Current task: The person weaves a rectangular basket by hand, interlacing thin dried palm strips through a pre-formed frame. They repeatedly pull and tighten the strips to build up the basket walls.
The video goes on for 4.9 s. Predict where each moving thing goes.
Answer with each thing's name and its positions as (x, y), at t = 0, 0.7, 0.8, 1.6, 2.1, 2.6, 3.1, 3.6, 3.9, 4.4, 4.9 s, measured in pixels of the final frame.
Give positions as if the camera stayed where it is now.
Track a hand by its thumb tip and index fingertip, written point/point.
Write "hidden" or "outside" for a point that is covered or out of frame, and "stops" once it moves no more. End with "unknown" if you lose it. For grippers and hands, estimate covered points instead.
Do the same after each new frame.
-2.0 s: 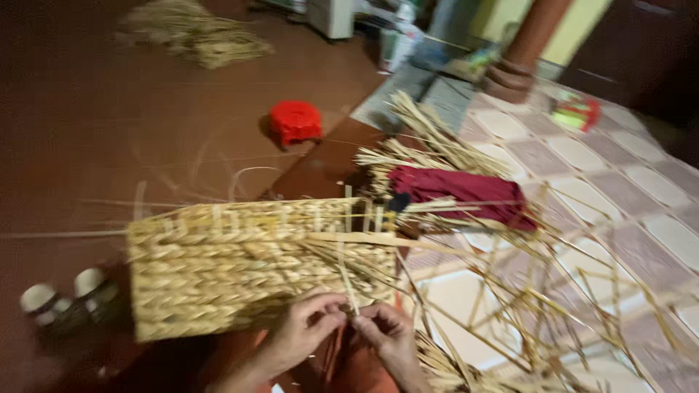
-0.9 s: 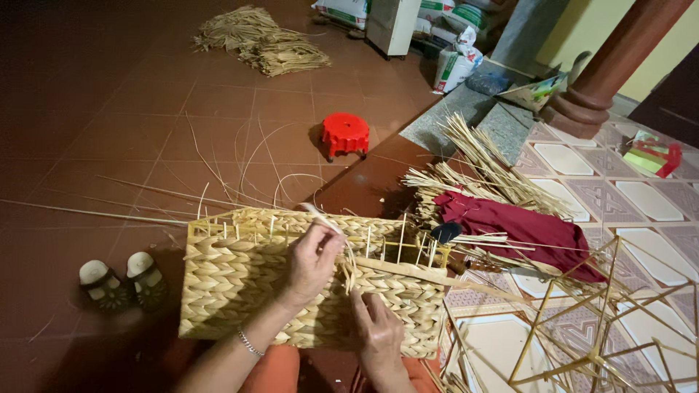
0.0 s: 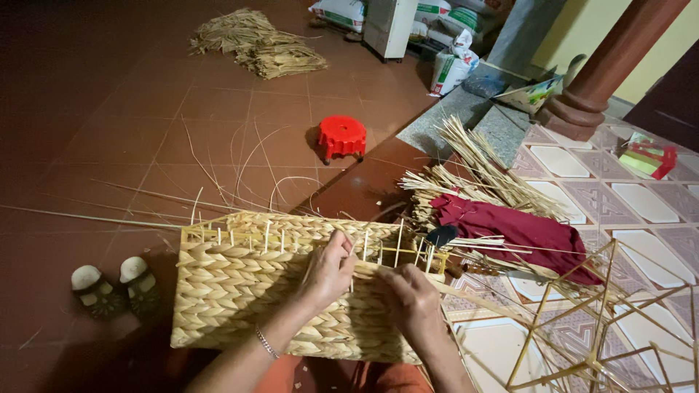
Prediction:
thin pale stake: (352, 275) (355, 217) (354, 215) (364, 220) stops
left hand: (354, 256)/(350, 250) (356, 261)/(358, 260) (356, 259)/(356, 262) (358, 286)/(360, 270) (354, 276)/(355, 271) (356, 257)/(357, 236) (367, 258)/(379, 257) (374, 285)/(374, 274) (372, 270)/(374, 257) (359, 259)/(371, 249) (369, 264)/(369, 266)
right hand: (384, 284)/(382, 271) (384, 269)/(391, 267) (384, 270)/(389, 265) (378, 272)/(382, 271) (381, 269)/(389, 265) (395, 282)/(400, 276) (410, 313)/(410, 297) (403, 259)/(408, 255) (411, 265)/(415, 263) (387, 268)/(409, 275) (401, 271)/(419, 280)

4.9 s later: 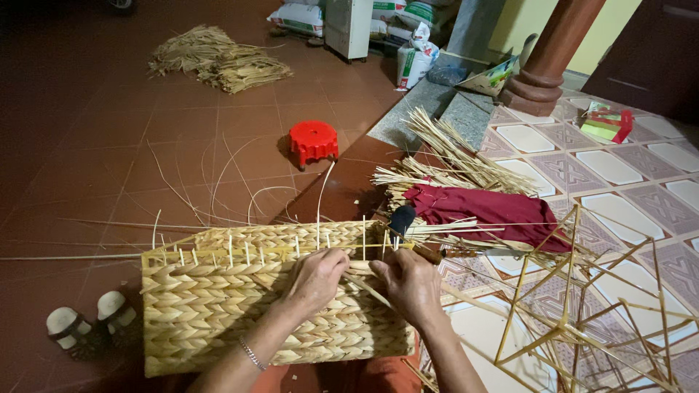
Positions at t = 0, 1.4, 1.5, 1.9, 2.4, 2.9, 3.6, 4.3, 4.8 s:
rectangular woven basket: (276, 297) (275, 297) (275, 297) (273, 298) (273, 299) (258, 299) (294, 305) (302, 302) (272, 301)
left hand: (343, 262)/(343, 264) (344, 274)/(368, 267) (346, 277)/(360, 268) (362, 264)/(363, 256) (351, 256)/(355, 260) (324, 270)/(324, 266) (326, 282)/(325, 280) (319, 285)/(314, 269) (291, 304)/(289, 292)
right hand: (373, 264)/(392, 270) (386, 269)/(377, 259) (387, 268)/(381, 255) (387, 262)/(387, 258) (379, 269)/(399, 272) (366, 292)/(378, 294) outside outside outside

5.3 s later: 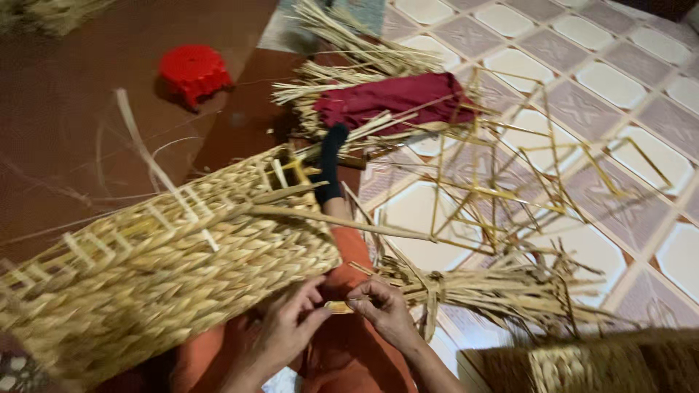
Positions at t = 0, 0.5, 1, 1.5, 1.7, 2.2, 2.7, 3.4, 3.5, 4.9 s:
flat dried palm strip: (349, 308) (280, 303) (296, 300) stops
long dried palm strip: hidden hidden (307, 215) (371, 191) (379, 198) (375, 186) (398, 210) hidden hidden hidden
left hand: (326, 312)/(321, 284) (207, 312)/(213, 300) (255, 251)/(250, 235) (263, 192)/(262, 188) (261, 202)/(260, 203) (261, 197)/(262, 199) (259, 184)/(245, 167) (267, 198)/(275, 183) (267, 198)/(276, 177) (272, 180)/(259, 157)
right hand: (352, 301)/(352, 300) (384, 284)/(384, 243) (324, 226)/(320, 206) (304, 163)/(305, 162) (293, 187)/(293, 179) (269, 195)/(272, 183) (312, 204)/(304, 193) (300, 175)/(311, 168) (307, 174)/(315, 165) (319, 167)/(322, 164)

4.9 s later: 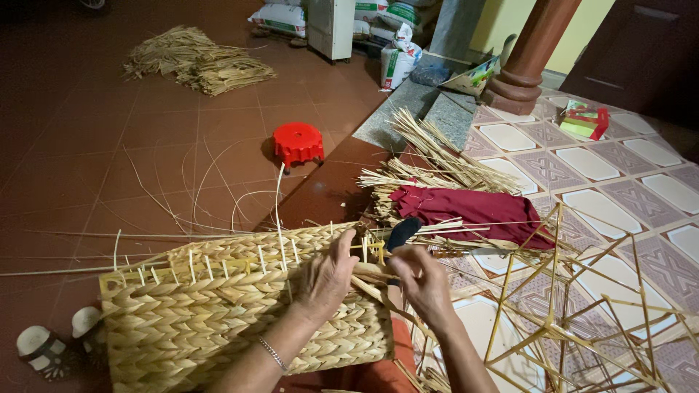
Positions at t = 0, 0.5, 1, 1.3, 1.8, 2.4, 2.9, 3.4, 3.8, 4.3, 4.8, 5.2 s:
left hand: (350, 259)/(346, 236) (361, 259)/(366, 263) (363, 278)/(371, 275) (368, 285)/(367, 272) (376, 268)/(371, 251) (364, 266)/(361, 263) (360, 255)/(357, 257) (357, 255)/(358, 241) (360, 255)/(359, 239) (367, 263)/(372, 246) (356, 271)/(363, 251) (365, 269)/(365, 258)
right hand: (397, 261)/(399, 259) (388, 289)/(382, 272) (375, 277)/(369, 266) (376, 259)/(374, 256) (378, 256)/(378, 257) (376, 258)/(378, 253) (372, 264)/(382, 268) (391, 278)/(394, 258) (387, 274)/(385, 259) (389, 264)/(389, 257) (387, 258)/(386, 245) (379, 253)/(384, 250)

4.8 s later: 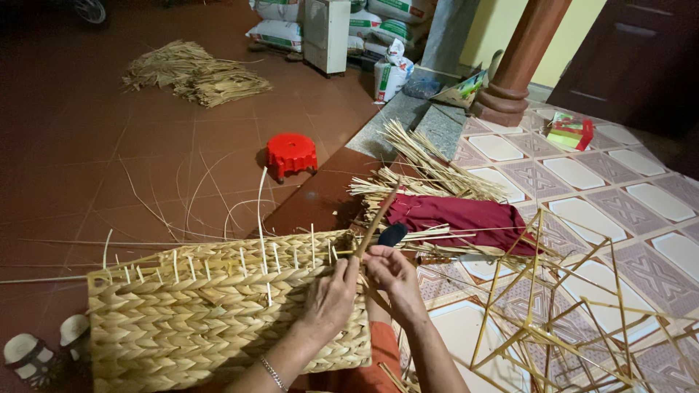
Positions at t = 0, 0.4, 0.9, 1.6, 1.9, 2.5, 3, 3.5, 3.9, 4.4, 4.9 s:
dried palm strip: hidden hidden hidden hidden hidden hidden hidden hidden outside (420, 378) (399, 337)
left hand: (343, 278)/(350, 258) (352, 275)/(352, 265) (237, 299)/(241, 284) (222, 268)/(214, 257) (215, 273)/(204, 258) (341, 290)/(336, 270) (299, 310)/(308, 292) (297, 330)/(300, 316) (300, 329)/(302, 306) (296, 323)/(304, 294) (297, 317)/(304, 291)
right hand: (373, 265)/(373, 252) (366, 260)/(371, 257) (374, 262)/(380, 255) (389, 264)/(379, 262) (366, 277)/(364, 272) (382, 314)/(367, 313) outside outside outside (376, 352)/(374, 348) (331, 308)/(331, 302)

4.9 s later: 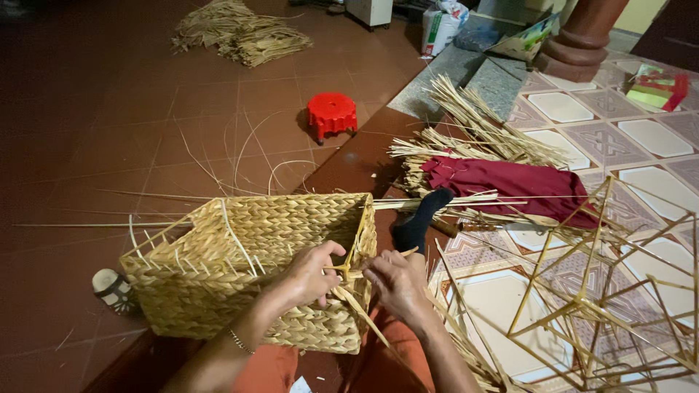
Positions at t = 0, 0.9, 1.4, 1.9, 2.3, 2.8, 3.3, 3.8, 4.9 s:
rectangular woven basket: (257, 271) (254, 271) (253, 272) (253, 271) (252, 272) (240, 282) (244, 282) (285, 262) (281, 262)
dried palm strip: (437, 306) (430, 298) (423, 291) (436, 300) (441, 300) (330, 284) (290, 280) (297, 275) (299, 274)
left hand: (333, 279)/(341, 253) (330, 279)/(333, 280) (329, 282)/(343, 256) (338, 285)/(352, 253) (340, 282)/(344, 257) (252, 301)/(260, 271) (199, 300)/(204, 277) (192, 276)/(200, 250) (199, 275)/(217, 249)
right hand: (368, 272)/(367, 266) (351, 280)/(353, 275) (369, 306)/(364, 297) (362, 268)/(363, 274) (379, 270)/(378, 271) (357, 239)/(366, 227) (338, 247)/(339, 227) (368, 253)/(373, 232) (357, 253)/(364, 238)

